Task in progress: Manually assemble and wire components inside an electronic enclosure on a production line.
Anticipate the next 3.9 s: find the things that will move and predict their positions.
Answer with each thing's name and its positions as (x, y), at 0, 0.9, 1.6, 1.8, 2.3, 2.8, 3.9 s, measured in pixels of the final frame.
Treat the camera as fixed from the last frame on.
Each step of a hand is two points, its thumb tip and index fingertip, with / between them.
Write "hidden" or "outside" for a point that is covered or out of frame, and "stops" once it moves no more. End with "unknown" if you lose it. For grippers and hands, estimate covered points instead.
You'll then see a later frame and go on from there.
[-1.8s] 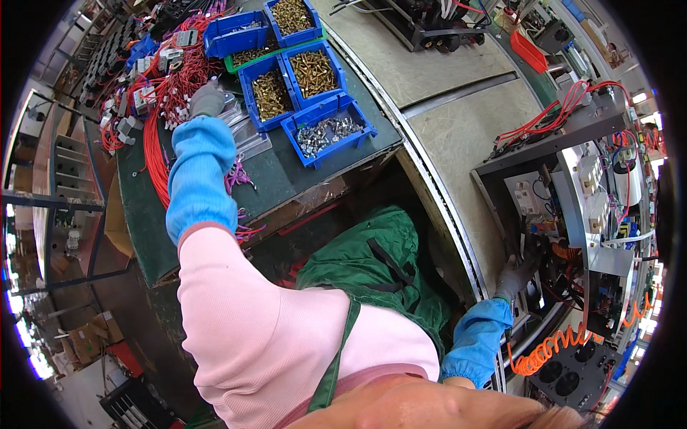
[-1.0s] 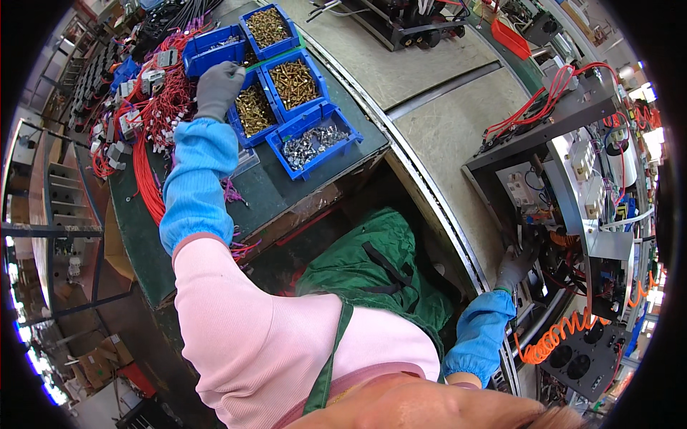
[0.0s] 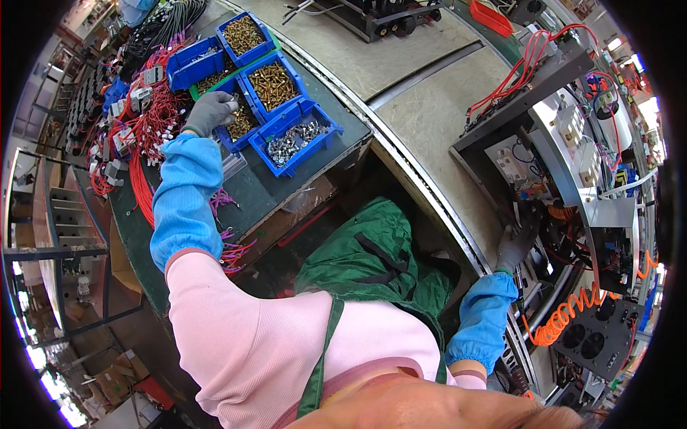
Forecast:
short purple wire with ring terminals: hidden hidden (446, 169) (425, 148) hidden hidden hidden
left hand: (236, 106)/(234, 103) (445, 171)/(446, 165) (445, 178)/(444, 170) (422, 156)/(424, 140) (236, 119)/(230, 109) (239, 97)/(236, 88) (458, 221)/(459, 228)
right hand: (510, 228)/(530, 215) (508, 223)/(527, 214) (507, 222)/(520, 212) (472, 227)/(477, 220) (469, 226)/(473, 222) (468, 226)/(472, 222) (469, 215)/(469, 210)

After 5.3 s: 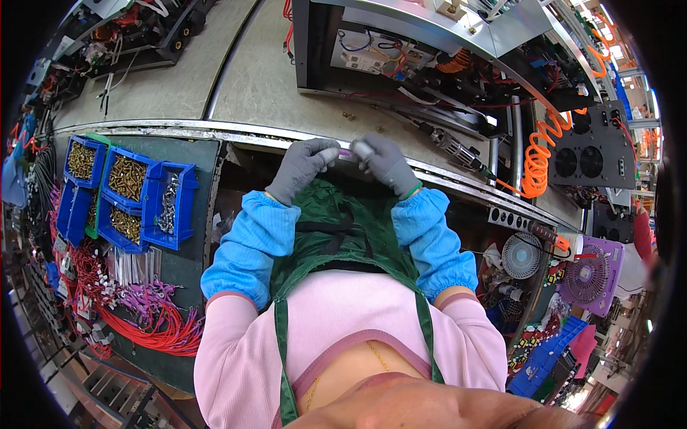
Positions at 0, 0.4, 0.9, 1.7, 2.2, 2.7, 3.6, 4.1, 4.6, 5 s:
thin red lead wire: hidden hidden hidden (398, 61) (398, 61) (387, 69) hidden hidden (360, 62) (361, 65)
small brass screw: hidden hidden hidden (348, 138) (336, 126) (364, 98) hidden hidden (335, 87) (334, 90)
left hand: (336, 156)/(338, 151) (338, 149)/(336, 147) (348, 151)/(340, 148) (344, 149)/(344, 139) (338, 134)/(331, 127) (363, 108)/(358, 97) (375, 116)/(371, 105) (370, 113)/(366, 103) (335, 94)/(330, 91) (332, 97)/(332, 95)
right hand: (361, 144)/(358, 139) (373, 137)/(371, 128) (356, 141)/(358, 126) (355, 140)/(358, 134) (387, 80)/(372, 78) (375, 92)/(372, 98) (380, 50)/(396, 41) (375, 41)/(397, 34) (439, 80)/(423, 64) (349, 106)/(345, 91)

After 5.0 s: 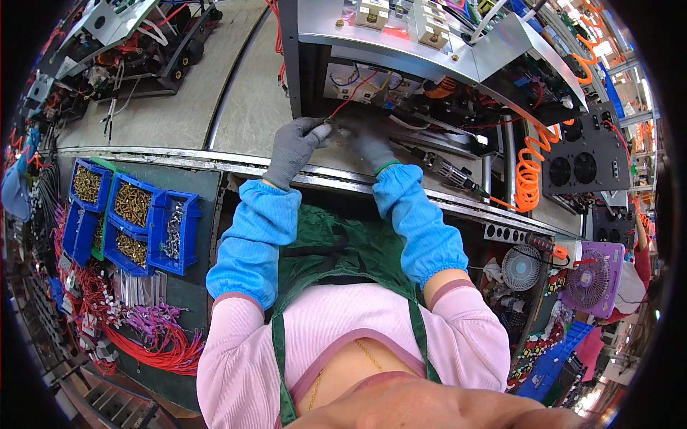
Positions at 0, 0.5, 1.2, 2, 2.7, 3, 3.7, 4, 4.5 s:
short purple wire with ring terminals: hidden hidden (342, 143) (344, 146) (349, 130) (354, 127) (350, 124) (352, 120) (354, 115)
thin red lead wire: (352, 94) (359, 99) (355, 93) (360, 100) (363, 100) (369, 100) (354, 95) (373, 106) (358, 88)
small brass screw: (327, 120) (340, 126) (335, 121) (340, 130) (339, 125) (341, 120) (337, 111) hidden hidden
left hand: (325, 128)/(325, 124) (337, 132)/(340, 130) (335, 128)/(339, 126) (343, 135)/(343, 133) (340, 132)/(340, 129) (339, 124)/(332, 116) (339, 118)/(339, 111) (356, 130)/(352, 116) (348, 110)/(343, 103)
right hand: (342, 133)/(339, 119) (346, 131)/(345, 125) (352, 126)/(352, 115) (333, 124)/(335, 115) (361, 130)/(355, 122) (361, 126)/(358, 126) (371, 133)/(372, 120) (358, 131)/(353, 116) (370, 132)/(368, 117)

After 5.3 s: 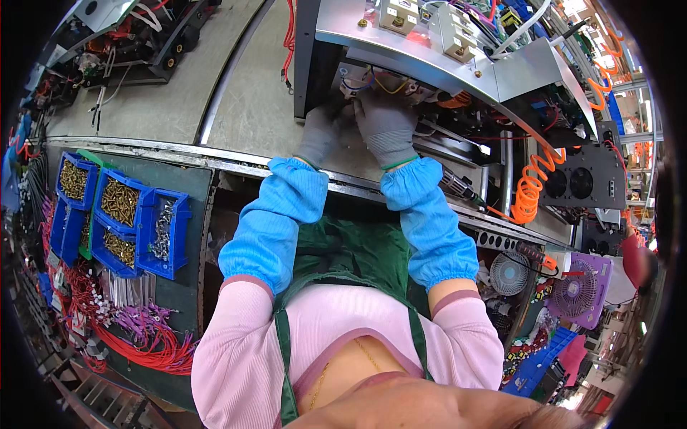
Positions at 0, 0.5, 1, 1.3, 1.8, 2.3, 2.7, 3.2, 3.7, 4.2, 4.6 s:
silver pneumatic screwdriver with orange coiled hose: (453, 183) (453, 183) (426, 199) (391, 224) (363, 210) (351, 213) (344, 210) (345, 210) (348, 209) (353, 210) (360, 226)
left hand: (347, 112)/(347, 99) (351, 106)/(348, 102) (358, 102)/(356, 103) (362, 100)/(357, 99) (358, 99)/(348, 95) (356, 98)/(349, 96) (360, 98)/(350, 96) (358, 98)/(350, 96) (356, 99)/(349, 94) stops
right hand: (365, 102)/(367, 104) (403, 144)/(410, 136) (427, 211)/(432, 204) (396, 239)/(396, 199) (359, 219)/(376, 174) (359, 220)/(360, 179) (339, 208)/(357, 167) (347, 198)/(354, 167) (350, 199)/(355, 168) (354, 196)/(352, 174) (369, 216)/(357, 187)

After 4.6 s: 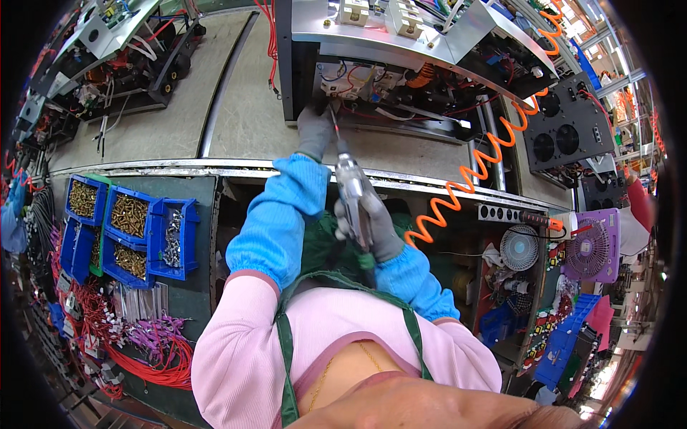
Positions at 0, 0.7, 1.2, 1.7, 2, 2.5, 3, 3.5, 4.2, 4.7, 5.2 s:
silver pneumatic screwdriver with orange coiled hose: (352, 191) (394, 206) (383, 212) (374, 214) (377, 215) (379, 218) (395, 208) (398, 209) (394, 211) (391, 210) (382, 198)
thin yellow lead wire: hidden hidden hidden hidden hidden (370, 74) (370, 74) (381, 74) (397, 75) hidden hidden
small brass screw: hidden hidden hidden (336, 131) (338, 131) (354, 124) (372, 118) (378, 119) (371, 127) (368, 130) (357, 122)
left hand: (333, 103)/(326, 98) (328, 119)/(327, 120) (332, 141)/(328, 134) (332, 122)/(340, 130) (336, 120)/(341, 131) (341, 123)/(345, 137) (360, 95)/(363, 97) (347, 95)/(347, 93) (388, 95)/(393, 101) (337, 99)/(336, 90) (339, 98)/(339, 90)
right hand: (363, 192)/(349, 172) (412, 208)/(389, 190) (398, 217)/(379, 190) (380, 230)/(374, 189) (384, 231)/(375, 190) (386, 234)/(375, 194) (406, 223)/(392, 188) (410, 224)/(396, 188) (403, 224)/(391, 189) (399, 224)/(387, 189) (391, 210)/(380, 175)

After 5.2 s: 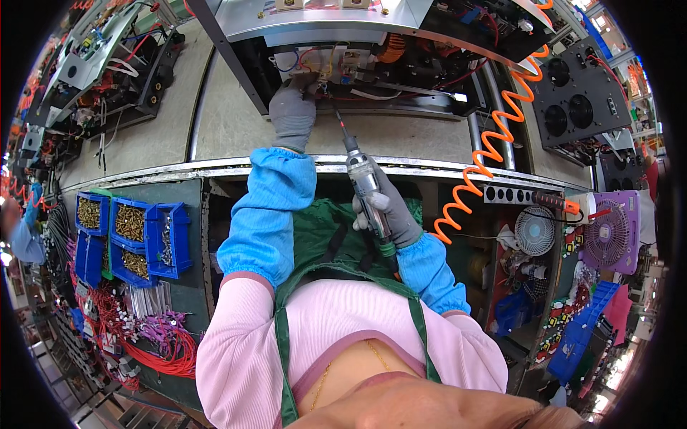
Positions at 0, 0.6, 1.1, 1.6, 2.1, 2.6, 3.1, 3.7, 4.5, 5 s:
silver pneumatic screwdriver with orange coiled hose: (365, 186) (363, 177) (364, 176) (361, 172) (349, 174) (349, 175) (341, 174) (336, 174) (347, 174) (353, 175)
left hand: (315, 85)/(314, 77) (318, 85)/(317, 78) (317, 86)/(316, 77) (316, 89)/(315, 77) (316, 97)/(324, 79) (325, 105)/(334, 76) (321, 112)/(340, 79) (316, 104)/(326, 81) (335, 95)/(322, 89) (341, 95)/(328, 90)
right hand: (371, 198)/(366, 160) (368, 187)/(360, 154) (366, 187)/(362, 150) (364, 177)/(358, 145) (350, 172)/(353, 143) (351, 169)/(357, 141) (333, 187)/(350, 140) (334, 177)/(346, 141) (344, 177)/(358, 143) (349, 179)/(365, 144)

